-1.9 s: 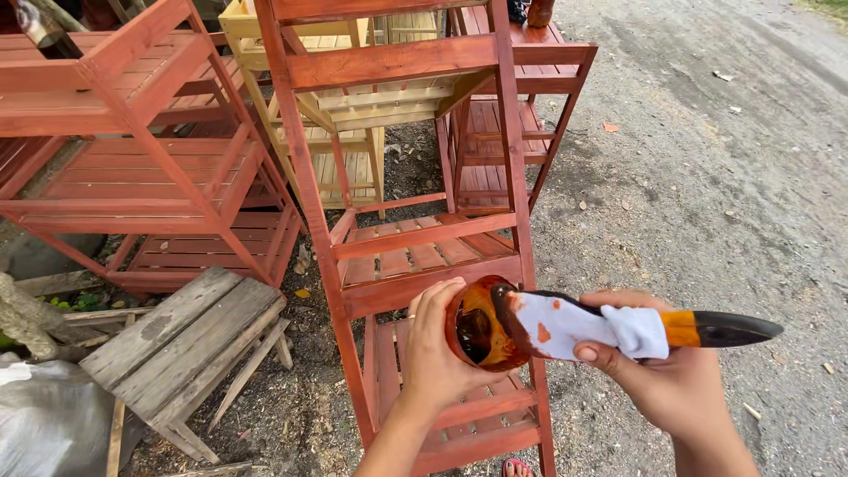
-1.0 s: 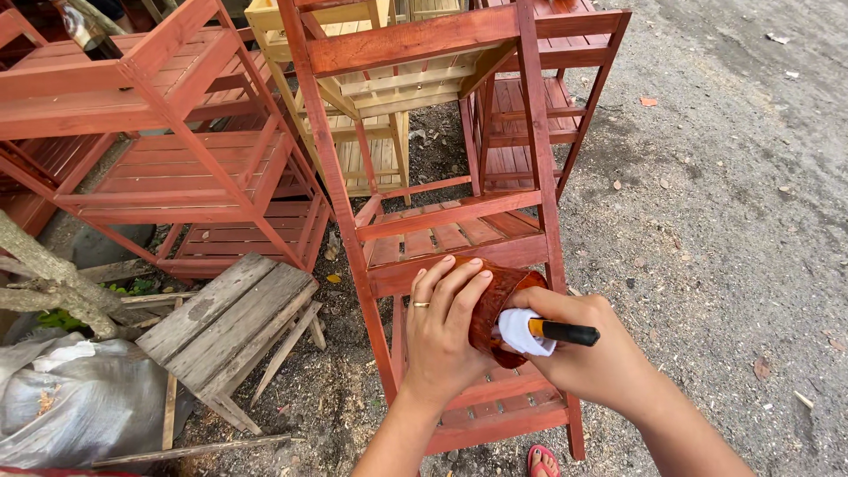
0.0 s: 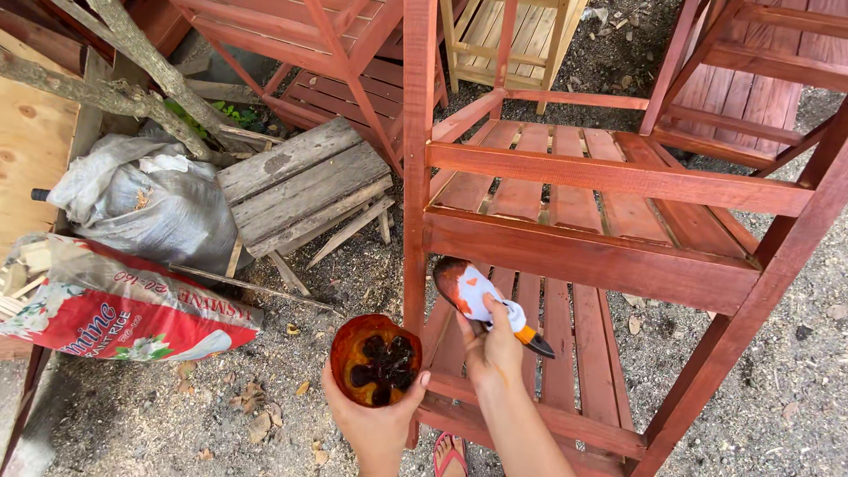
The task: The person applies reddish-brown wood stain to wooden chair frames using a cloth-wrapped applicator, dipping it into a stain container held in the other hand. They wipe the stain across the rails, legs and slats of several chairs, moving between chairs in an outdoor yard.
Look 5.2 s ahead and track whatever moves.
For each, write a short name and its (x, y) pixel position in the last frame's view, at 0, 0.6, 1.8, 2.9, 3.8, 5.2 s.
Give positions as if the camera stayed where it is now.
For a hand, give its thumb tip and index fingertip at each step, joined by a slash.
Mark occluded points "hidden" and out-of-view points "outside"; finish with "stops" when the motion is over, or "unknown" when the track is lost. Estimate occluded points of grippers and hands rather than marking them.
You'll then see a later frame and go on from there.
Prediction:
cut plastic bottle cup of wood stain: (375, 362) (368, 356) (363, 360) (344, 372) (361, 350) outside
cloth-wrapped brush with orange and black handle: (490, 305) (468, 304) (471, 363) (453, 346) (465, 346) outside
left hand: (423, 372)/(342, 349) (416, 365)/(338, 347) (413, 370)/(332, 345) (396, 381)/(311, 361) (413, 369)/(325, 335) outside/(597, 398)
right hand: (488, 297)/(491, 286) (469, 291)/(469, 291) (455, 346)/(471, 341) (436, 339)/(451, 340) (447, 340)/(459, 343) outside

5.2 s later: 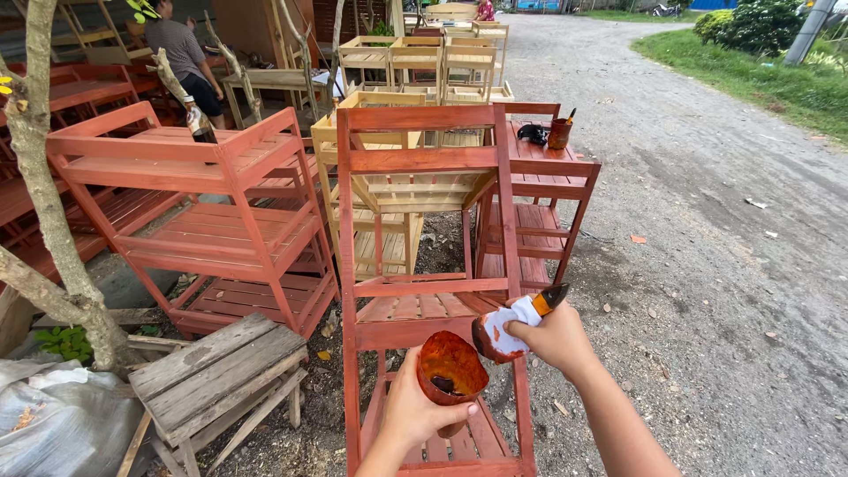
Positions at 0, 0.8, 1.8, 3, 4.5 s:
cut plastic bottle cup of wood stain: (450, 370) (582, 398) (613, 396) (574, 396) (436, 421)
cloth-wrapped brush with orange and black handle: (519, 319) (666, 332) (677, 328) (599, 407) (496, 424)
left hand: (474, 409)/(437, 352) (617, 448)/(560, 361) (647, 452)/(583, 348) (605, 436)/(561, 351) (447, 458)/(415, 388)
right hand: (510, 329)/(516, 311) (656, 353)/(641, 318) (673, 357)/(653, 322) (619, 418)/(590, 394) (495, 425)/(487, 399)

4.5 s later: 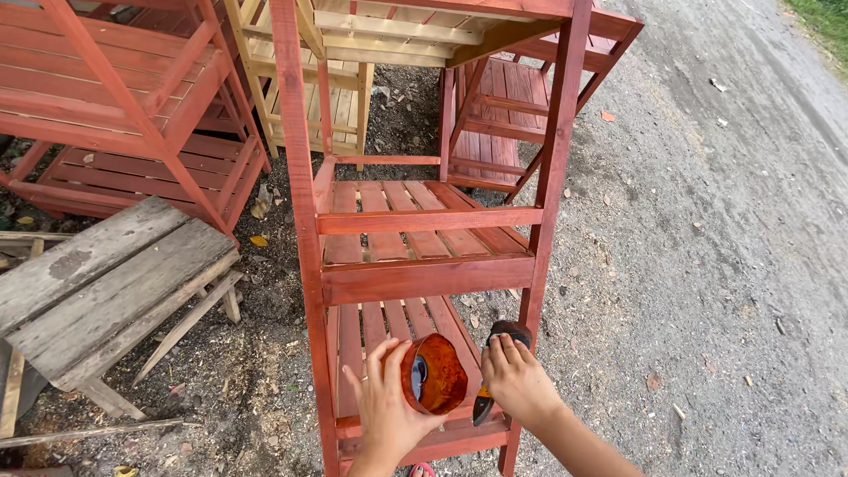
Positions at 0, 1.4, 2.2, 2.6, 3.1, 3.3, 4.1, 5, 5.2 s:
cut plastic bottle cup of wood stain: (433, 375) (428, 375) (429, 386) (434, 386) (430, 368) (427, 369) (412, 363) (411, 330) (415, 324)
cloth-wrapped brush with orange and black handle: (498, 370) (495, 336) (486, 392) (498, 367) (509, 328) (497, 384) (493, 339) (498, 279) (506, 257)
left hand: (446, 413)/(406, 337) (448, 411)/(397, 347) (447, 421)/(401, 356) (453, 424)/(407, 357) (451, 399)/(402, 342) (450, 401)/(401, 342) (442, 392)/(392, 325) (441, 368)/(393, 295) (447, 360)/(395, 291)
right hand: (497, 369)/(489, 341) (487, 339)/(489, 319) (487, 397)/(482, 379) (497, 377)/(488, 347) (502, 329)/(489, 310) (490, 386)/(479, 367) (472, 338)/(475, 312) (477, 282)/(485, 263) (486, 264)/(494, 249)

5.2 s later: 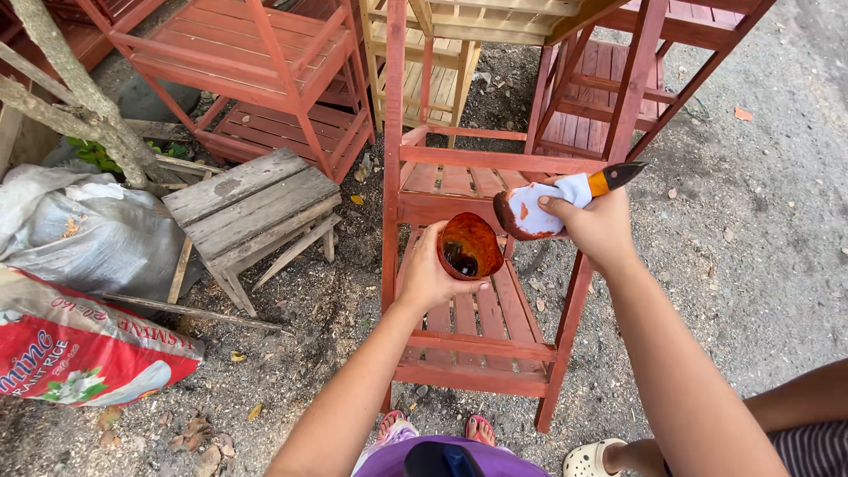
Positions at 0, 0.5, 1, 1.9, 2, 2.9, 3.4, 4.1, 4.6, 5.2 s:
cut plastic bottle cup of wood stain: (469, 248) (466, 256) (470, 254) (458, 250) (450, 250) (431, 254) (431, 258) (437, 260) (445, 263) (396, 294)
cloth-wrapped brush with orange and black handle: (563, 197) (557, 207) (560, 205) (550, 197) (555, 210) (551, 218) (530, 210) (451, 243) (458, 249) (502, 290)
left hand: (492, 283)/(455, 217) (492, 290)/(451, 225) (495, 288)/(453, 223) (484, 280)/(440, 217) (480, 275)/(431, 216) (460, 285)/(413, 221) (455, 289)/(417, 228) (458, 293)/(423, 223) (461, 285)/(432, 228) (426, 305)/(369, 280)
right hand: (542, 202)/(553, 190) (541, 207)/(543, 195) (543, 206)/(545, 194) (532, 188)/(540, 176) (535, 193)/(546, 185) (526, 205)/(537, 190) (504, 219)/(509, 198) (442, 257)/(451, 241) (450, 260)/(446, 244) (493, 281)/(497, 278)

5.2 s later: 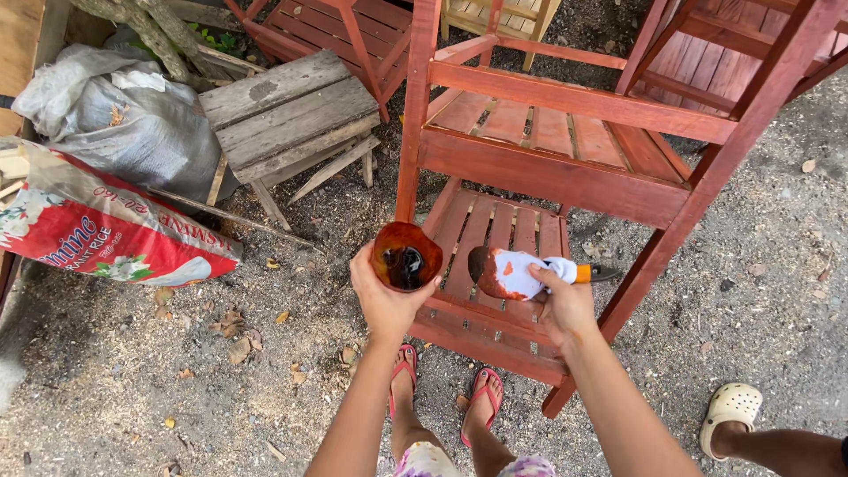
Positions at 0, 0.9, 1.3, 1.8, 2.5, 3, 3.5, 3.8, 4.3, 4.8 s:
cut plastic bottle cup of wood stain: (405, 257) (365, 301) (365, 294) (360, 287) (372, 287) (393, 296) (419, 302) (426, 305) (438, 310) (369, 306)
cloth-wrapped brush with orange and black handle: (539, 273) (555, 313) (463, 290) (441, 281) (594, 334) (557, 346) (503, 331) (562, 337) (587, 338) (430, 289)
left hand: (439, 275)/(375, 236) (395, 317)/(337, 285) (394, 314)/(341, 276) (389, 308)/(338, 267) (398, 311)/(350, 264) (416, 328)/(373, 269) (438, 335)/(401, 271) (447, 342)/(409, 275) (461, 344)/(418, 281) (400, 335)/(349, 279)
right hand: (530, 261)/(537, 256) (540, 303)/(548, 298) (453, 287)/(470, 286) (430, 272)/(441, 273) (576, 327)/(597, 327) (549, 348)/(551, 331) (504, 340)/(501, 314) (562, 351)/(565, 327) (572, 334)/(577, 323) (426, 289)/(430, 278)

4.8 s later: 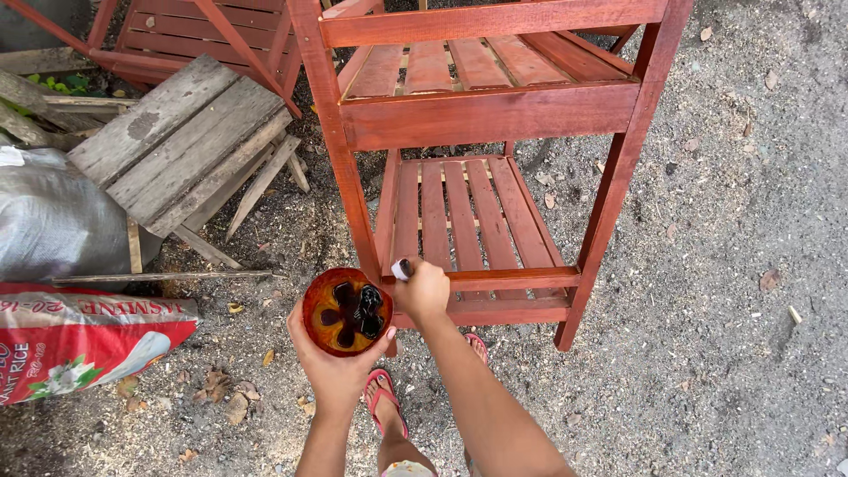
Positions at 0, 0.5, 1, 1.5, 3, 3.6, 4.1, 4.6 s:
cut plastic bottle cup of wood stain: (347, 313) (339, 320) (345, 346) (311, 377) (471, 273) (375, 273) (327, 303) (319, 318)
cloth-wrapped brush with orange and black handle: (403, 270) (542, 282) (449, 394) (361, 409) (662, 317) (578, 344) (424, 363) (430, 363)
left hand: (391, 329)/(314, 292) (375, 349)/(306, 294) (373, 380)/(309, 310) (365, 401)/(278, 356) (503, 317)/(433, 237) (413, 307)/(345, 246) (353, 336)/(306, 273) (340, 351)/(307, 288)
right hand: (399, 272)/(399, 259) (535, 270)/(544, 258) (417, 395)/(432, 358) (325, 409)/(346, 373) (635, 311)/(652, 288) (567, 332)/(579, 325) (409, 352)/(430, 342) (419, 348)/(440, 337)

